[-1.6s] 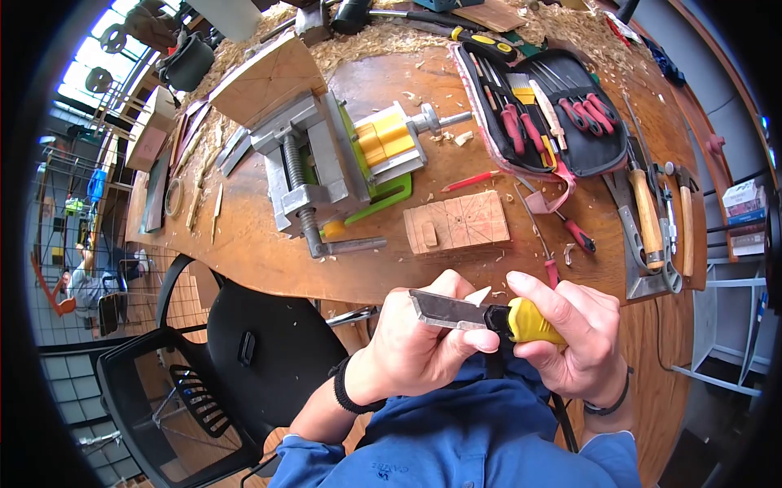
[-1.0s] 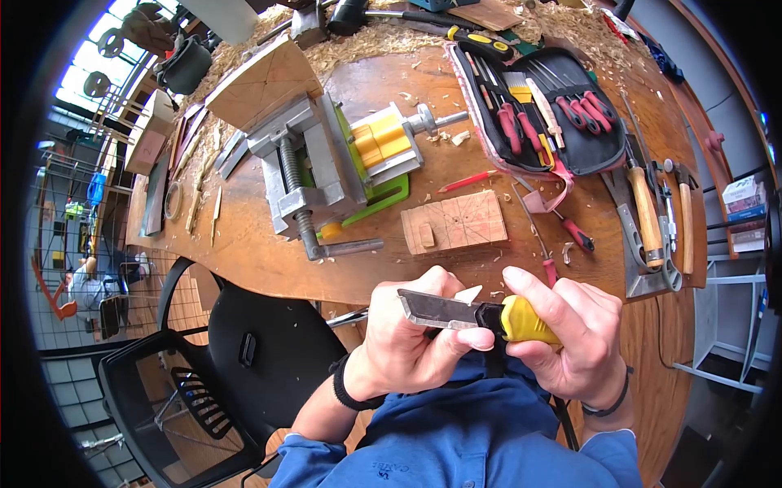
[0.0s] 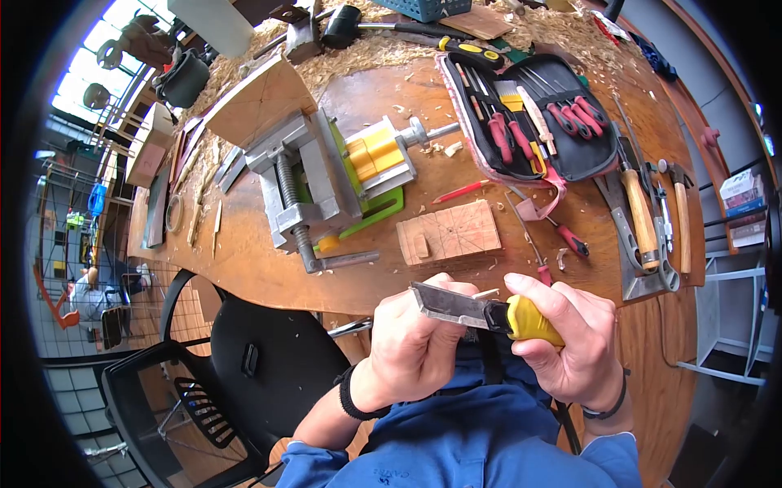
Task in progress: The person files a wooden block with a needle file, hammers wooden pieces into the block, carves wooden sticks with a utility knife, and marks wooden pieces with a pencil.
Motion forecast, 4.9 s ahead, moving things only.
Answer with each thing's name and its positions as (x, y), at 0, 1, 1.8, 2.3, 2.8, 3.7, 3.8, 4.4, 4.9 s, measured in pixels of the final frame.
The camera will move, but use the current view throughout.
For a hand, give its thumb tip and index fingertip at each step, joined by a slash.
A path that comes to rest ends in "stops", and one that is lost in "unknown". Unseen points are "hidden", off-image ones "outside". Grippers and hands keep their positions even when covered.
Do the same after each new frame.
yellow utility knife: (502, 316) (505, 315) (507, 329) (522, 301) (511, 322) (514, 309) (513, 311) (509, 320) (547, 283)
thin tapered wooden stick: (481, 296) (477, 296) (479, 315) (496, 280) (485, 304) (488, 286) (488, 289) (481, 302) (472, 288)
left hand: (466, 307)/(480, 300) (503, 354)/(497, 327) (516, 351)/(505, 351) (509, 329)/(506, 289) (515, 345)/(481, 341) (522, 332)/(499, 319) (518, 334)/(491, 322) (524, 343)/(465, 345) (520, 305)/(458, 330)
right hand: (499, 354)/(513, 276) (501, 352)/(514, 277) (502, 365)/(524, 289) (519, 335)/(547, 273) (507, 350)/(537, 296) (507, 338)/(537, 290) (507, 340)/(536, 290) (505, 348)/(535, 295) (530, 317)/(565, 272)

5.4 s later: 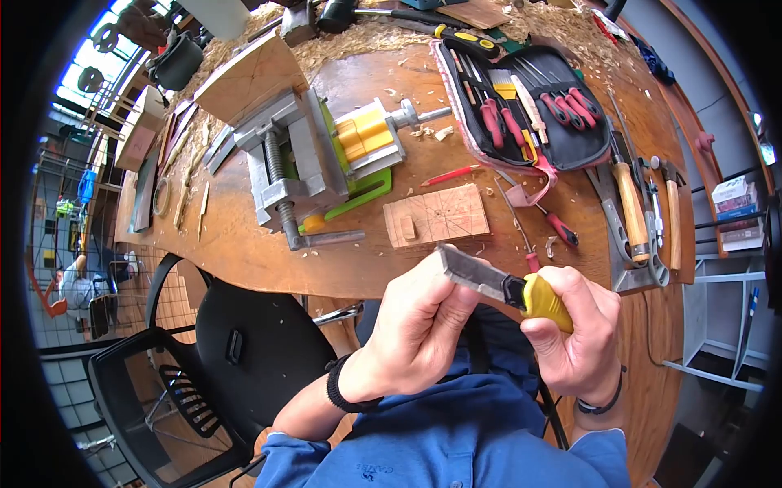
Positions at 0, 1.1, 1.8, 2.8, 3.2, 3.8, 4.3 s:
yellow utility knife: (518, 292) (501, 306) (487, 319) (489, 321) (492, 309) (494, 308) (575, 281)
thin tapered wooden stick: hidden (467, 281) (458, 301) (463, 305) (467, 293) (469, 290) hidden
left hand: (475, 288)/(488, 281) (467, 297)/(480, 294) (497, 349)/(474, 323) (496, 345)/(474, 327) (495, 328)/(480, 328) (499, 321)/(478, 322) (449, 281)/(399, 307)
right hand: (506, 326)/(534, 280) (491, 340)/(518, 290) (481, 350)/(509, 298) (479, 352)/(512, 293) (485, 338)/(518, 289) (486, 336)/(520, 289) (555, 319)/(586, 269)

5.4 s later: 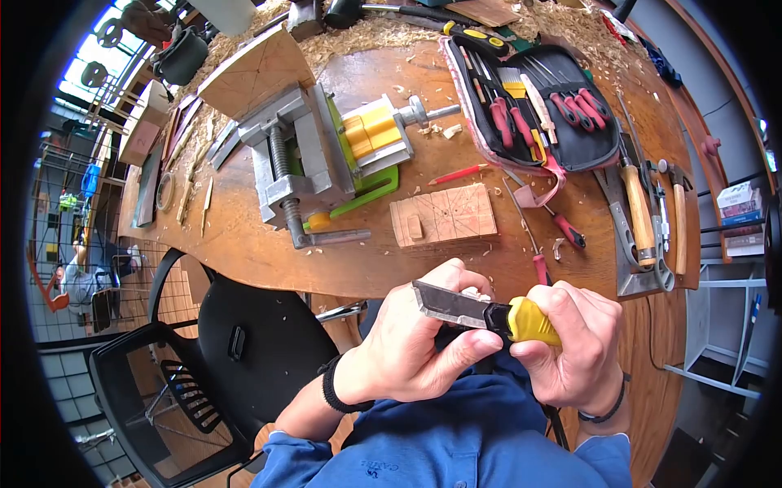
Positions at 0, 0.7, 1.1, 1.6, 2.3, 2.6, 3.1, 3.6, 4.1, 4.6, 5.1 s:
yellow utility knife: (501, 317) (518, 316) (553, 315) (512, 316) (511, 312) (557, 293) (509, 317) (548, 269) (599, 261) (548, 295) (525, 275)
thin tapered wooden stick: (470, 294) (440, 309) (429, 297) (479, 291) (479, 291) (479, 291) (482, 292) (489, 315) (435, 265) (483, 330) (467, 280)
left hand: (501, 348)/(484, 309) (481, 325)/(486, 254) (492, 314)/(471, 283) (483, 312)/(497, 276) (504, 345)/(483, 308) (482, 300)/(483, 281) (486, 309)/(482, 296) (482, 309)/(487, 303) (397, 246)/(422, 217) (463, 331)/(465, 318) (463, 297)/(482, 297)
right hand: (492, 350)/(527, 298) (507, 347)/(539, 295) (553, 356)/(547, 311) (504, 348)/(532, 304) (502, 347)/(537, 299) (545, 322)/(566, 284) (501, 347)/(533, 301) (534, 302)/(560, 267) (579, 297)/(575, 281) (513, 318)/(527, 329) (520, 312)/(538, 279)

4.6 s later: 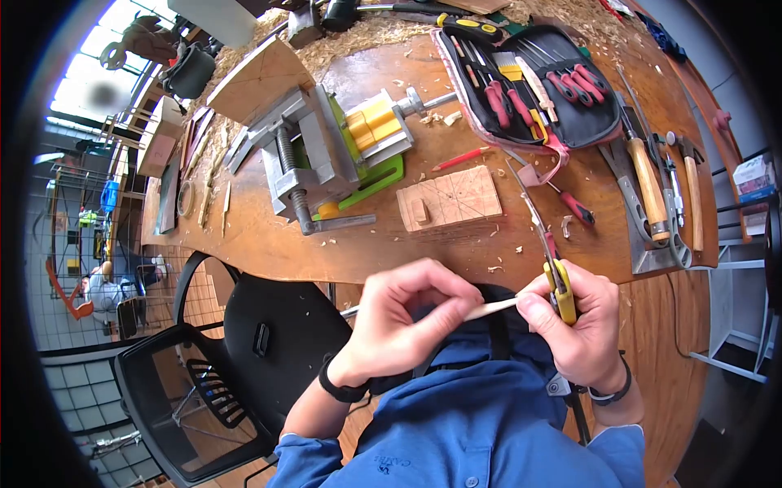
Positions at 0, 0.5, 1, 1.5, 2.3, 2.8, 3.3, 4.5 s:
yellow utility knife: (553, 271) (525, 249) (502, 273) (498, 272) (515, 256) (493, 275) (497, 264) (493, 263)
thin tapered wooden stick: (489, 309) (470, 258) (463, 273) (451, 275) (444, 262) (456, 284) (457, 275) (453, 271)
left hand: (469, 310)/(471, 296) (466, 275)/(486, 275) (476, 284)/(488, 269) (478, 278)/(475, 267) (484, 265)/(483, 236) (488, 284)/(497, 277) (495, 278)/(489, 278) (482, 268)/(480, 258)
right hand: (518, 295)/(534, 306) (522, 287)/(540, 253) (508, 303)/(527, 248) (502, 303)/(522, 245) (511, 291)/(539, 229) (496, 308)/(518, 248) (496, 298)/(524, 236) (496, 297)/(521, 239)

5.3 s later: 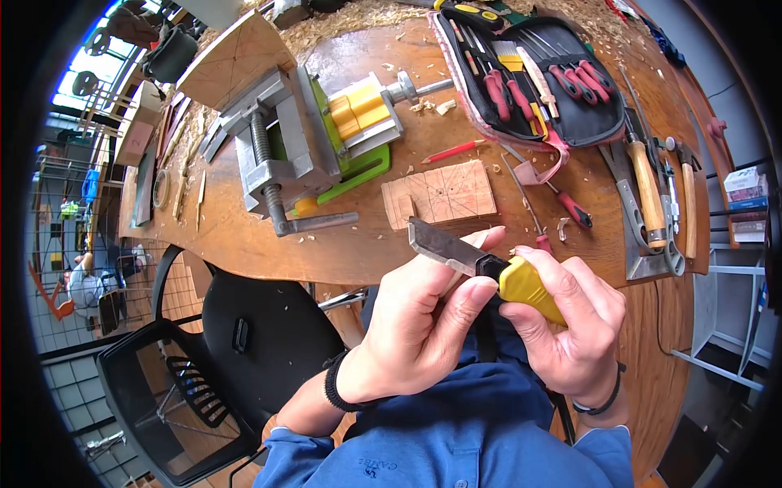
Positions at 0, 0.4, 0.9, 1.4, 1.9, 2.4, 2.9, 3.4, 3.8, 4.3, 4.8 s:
yellow utility knife: (495, 270) (492, 269) (516, 254) (491, 268) (520, 253) (494, 267) (503, 263) (488, 273) (494, 269) (503, 265) (491, 276)
thin tapered wooden stick: (452, 281) (452, 277) (458, 246) (450, 276) (459, 251) (451, 275) (446, 272) (450, 282) (450, 278) (463, 253) (446, 282)
left hand: (486, 289)/(489, 259) (487, 283)/(483, 266) (460, 259)/(477, 224) (475, 276)/(466, 246) (473, 267)/(467, 255) (486, 281)/(480, 233) (488, 272)/(465, 250) (487, 286)/(480, 269) (494, 277)/(477, 279) (456, 264)/(468, 236) (483, 286)/(469, 239)
right hand: (494, 309)/(523, 247) (492, 306)/(523, 243) (509, 291)/(543, 233) (492, 306)/(519, 246) (508, 293)/(546, 230) (493, 302)/(523, 240) (496, 297)/(534, 235) (489, 310)/(516, 249) (496, 305)/(525, 244) (506, 299)/(540, 237) (492, 310)/(520, 252)

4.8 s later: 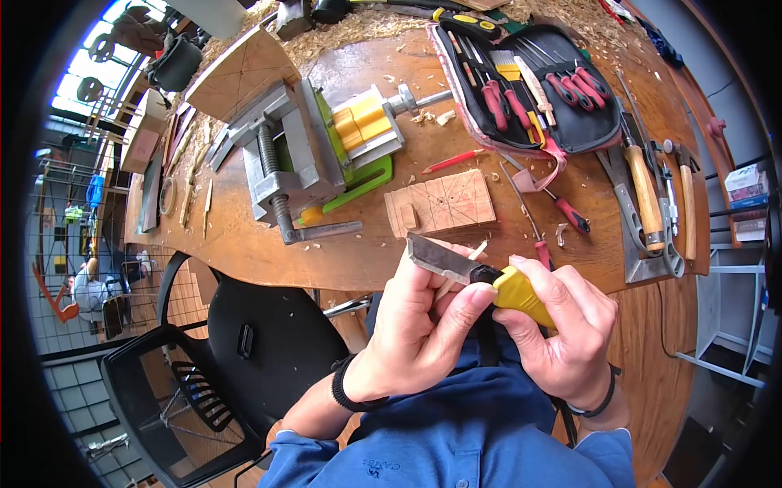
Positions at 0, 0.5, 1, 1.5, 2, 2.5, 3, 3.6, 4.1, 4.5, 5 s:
yellow utility knife: (489, 281) (508, 266) (492, 280) (523, 258) (489, 277) (489, 277) (494, 278) (492, 279) (492, 285) (487, 283) (504, 274)
thin tapered wooden stick: (446, 287) (450, 278) (445, 284) (455, 254) (443, 278) (445, 282) (441, 286) (442, 286) (445, 291) (448, 287) (445, 278)
left hand: (481, 290)/(468, 245) (487, 280)/(459, 266) (482, 289)/(467, 258) (449, 263)/(469, 262) (481, 282)/(474, 258) (487, 278)/(482, 260) (482, 289)/(465, 276) (487, 286)/(473, 280) (481, 291)/(475, 298) (484, 290)/(474, 293) (492, 285)/(481, 261)
right hand: (490, 314)/(517, 257) (501, 300)/(537, 242) (493, 313)/(522, 252) (515, 296)/(554, 231) (493, 310)/(520, 250) (491, 311)/(524, 250) (492, 310)/(527, 248) (491, 310)/(525, 248) (493, 317)/(521, 252) (492, 318)/(518, 256) (499, 306)/(537, 245)

